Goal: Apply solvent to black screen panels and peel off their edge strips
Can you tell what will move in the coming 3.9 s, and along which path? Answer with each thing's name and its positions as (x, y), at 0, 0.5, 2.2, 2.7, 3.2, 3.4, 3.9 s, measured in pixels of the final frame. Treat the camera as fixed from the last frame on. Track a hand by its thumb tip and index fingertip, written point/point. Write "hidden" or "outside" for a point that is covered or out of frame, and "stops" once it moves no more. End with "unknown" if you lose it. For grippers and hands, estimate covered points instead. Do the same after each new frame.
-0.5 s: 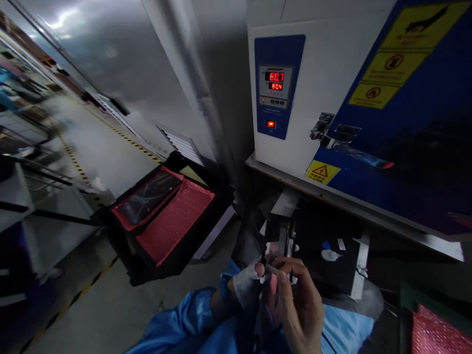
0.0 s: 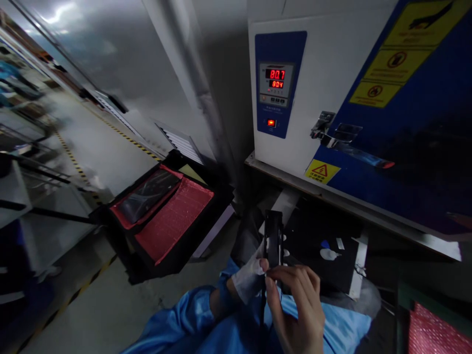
black screen panel: hidden (272, 262) hidden (268, 277) (262, 275) (263, 266) hidden
small solvent bottle with white top: (328, 256) (328, 256) (328, 256) (328, 256) (335, 264) (338, 251) (355, 228)
thin pale strip: (268, 273) (271, 273) (371, 277) hidden hidden hidden hidden
right hand: (272, 274)/(267, 279) (274, 274)/(270, 277) (384, 280)/(373, 280) (355, 280)/(350, 267) (326, 264)/(331, 253) (329, 245)/(329, 251) (345, 223)/(351, 227)

